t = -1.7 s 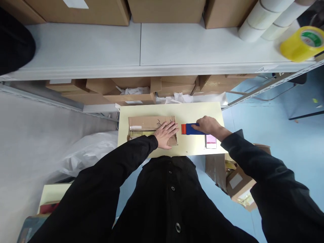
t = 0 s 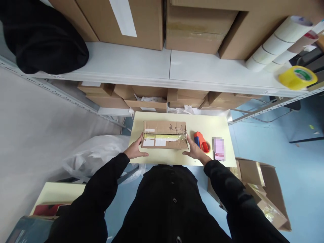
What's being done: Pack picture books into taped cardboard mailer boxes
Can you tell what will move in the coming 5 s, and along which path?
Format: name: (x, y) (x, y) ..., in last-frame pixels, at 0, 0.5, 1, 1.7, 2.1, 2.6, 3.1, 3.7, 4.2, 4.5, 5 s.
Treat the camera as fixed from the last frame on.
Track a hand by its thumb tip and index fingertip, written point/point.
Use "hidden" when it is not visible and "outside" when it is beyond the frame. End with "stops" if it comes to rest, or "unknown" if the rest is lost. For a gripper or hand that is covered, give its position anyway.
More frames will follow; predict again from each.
small cardboard mailer box with white labels: (165, 134) (167, 144) (166, 141) (164, 142) (163, 145) (163, 145) (160, 141) (153, 145) (152, 144) stops
blue and orange tape dispenser: (201, 142) (201, 142) (201, 142) (204, 136) (222, 133) (231, 137) (227, 151) (216, 158) stops
left hand: (148, 154)/(144, 132) (148, 135)/(148, 133) (151, 128)/(149, 134) (163, 128)/(162, 122) (191, 131)/(189, 126) (208, 135)/(205, 136) (193, 132)/(191, 131) (183, 137)/(184, 135) (186, 140)/(186, 135) (186, 140)/(190, 132) (184, 133)/(185, 123)
right hand: (182, 154)/(186, 134) (188, 135)/(186, 132) (185, 129)/(181, 134) (196, 149)/(200, 147) (203, 150)/(203, 152) (216, 151)/(213, 156) (213, 157)/(210, 165) (203, 158)/(200, 165) (202, 158)/(198, 165) stops

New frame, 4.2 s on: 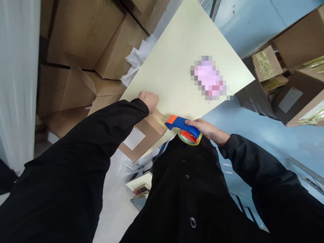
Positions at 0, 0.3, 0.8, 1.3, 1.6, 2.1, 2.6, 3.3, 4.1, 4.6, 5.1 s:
small cardboard mailer box with white labels: (140, 135) (140, 134) (139, 133) (140, 134) (142, 133) (145, 133) (151, 128) (156, 132) (148, 127) (151, 132) (150, 131)
blue and orange tape dispenser: (185, 129) (184, 131) (181, 136) (175, 139) (134, 148) (155, 143) (77, 165) (81, 154) (139, 144) (67, 160) (77, 155)
left hand: (157, 111)/(156, 102) (156, 112)/(155, 94) (148, 105)/(141, 90) (144, 145)/(151, 123) (142, 138)/(139, 114) (141, 134)/(134, 112) (137, 129)/(116, 120) (143, 133)/(137, 110) (131, 128)/(116, 119) (142, 129)/(134, 111) (145, 124)/(139, 109)
right hand: (185, 121)/(186, 130) (185, 121)/(186, 130) (184, 124)/(184, 131) (184, 120)/(185, 127) (176, 103)/(174, 110) (188, 107)/(187, 114) (160, 97)/(161, 103) (159, 96)/(162, 103) (181, 104)/(181, 111) (153, 91)/(155, 97) unknown

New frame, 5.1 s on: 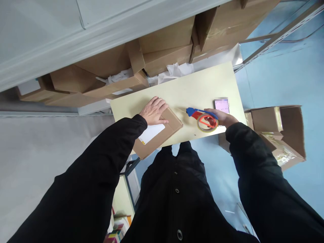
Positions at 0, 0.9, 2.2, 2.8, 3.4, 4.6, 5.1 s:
small cardboard mailer box with white labels: (156, 131) (158, 131) (155, 127) (153, 129) (147, 131) (151, 128) (157, 128)
blue and orange tape dispenser: (184, 112) (185, 115) (196, 128) (203, 115) outside outside outside
left hand: (168, 121)/(169, 107) (163, 113)/(165, 106) (147, 108)/(143, 105) (146, 118)/(141, 109) (160, 126)/(158, 114) (128, 133)/(127, 127) (134, 146)/(136, 133)

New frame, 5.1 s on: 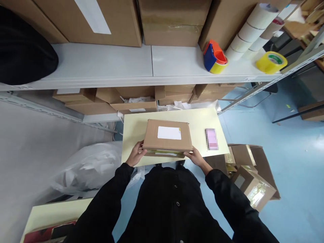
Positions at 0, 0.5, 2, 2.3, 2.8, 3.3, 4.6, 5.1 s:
small cardboard mailer box with white labels: (168, 138) (170, 137) (171, 135) (195, 136) (257, 161) (251, 159) stops
left hand: (147, 149)/(146, 141) (163, 141)/(157, 139) (163, 148)/(160, 138) (193, 138)/(192, 129) (271, 154)/(274, 149) (279, 155)/(281, 147) (148, 173)/(147, 166) (135, 209)/(132, 203)
right hand: (184, 152)/(183, 146) (208, 139)/(203, 132) (198, 157)/(202, 138) (243, 172)/(243, 153) (307, 199)/(306, 193) (291, 183)/(305, 185) (189, 145)/(189, 137) (152, 161)/(144, 159)

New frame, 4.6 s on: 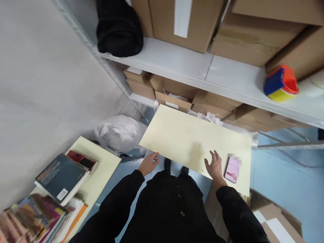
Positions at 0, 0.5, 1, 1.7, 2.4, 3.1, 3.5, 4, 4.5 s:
small pink picture book with tree cover: hidden outside outside outside (11, 242) (78, 197) (127, 179) (171, 160) (181, 150)
left hand: (160, 160)/(161, 154) (138, 181)/(137, 175) (102, 220)/(100, 215) outside outside (48, 210)/(57, 194) (113, 173)/(114, 158) (164, 154)/(163, 147) (171, 155)/(171, 155)
right hand: (207, 160)/(210, 152) (167, 153)/(161, 147) (132, 174)/(129, 175) (15, 230)/outside (20, 235)/(15, 222) (71, 194)/(80, 189) (127, 174)/(129, 164) (179, 155)/(178, 153) (195, 143)/(193, 143)

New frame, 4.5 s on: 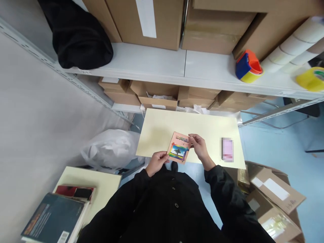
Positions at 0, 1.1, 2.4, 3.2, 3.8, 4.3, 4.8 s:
small pink picture book with tree cover: (179, 147) (176, 136) (175, 134) (167, 131) (162, 127) (152, 117) (151, 115)
left hand: (171, 155)/(171, 155) (165, 143)/(166, 145) (167, 140)/(170, 143) (155, 138)/(157, 142) (153, 137)/(153, 137) (147, 124)/(146, 124) (151, 123)/(151, 122)
right hand: (190, 137)/(188, 137) (188, 128)/(186, 127) (187, 128)/(188, 128) (178, 125)/(179, 122) (169, 121)/(171, 123) (157, 114)/(158, 113) (156, 116)/(158, 114)

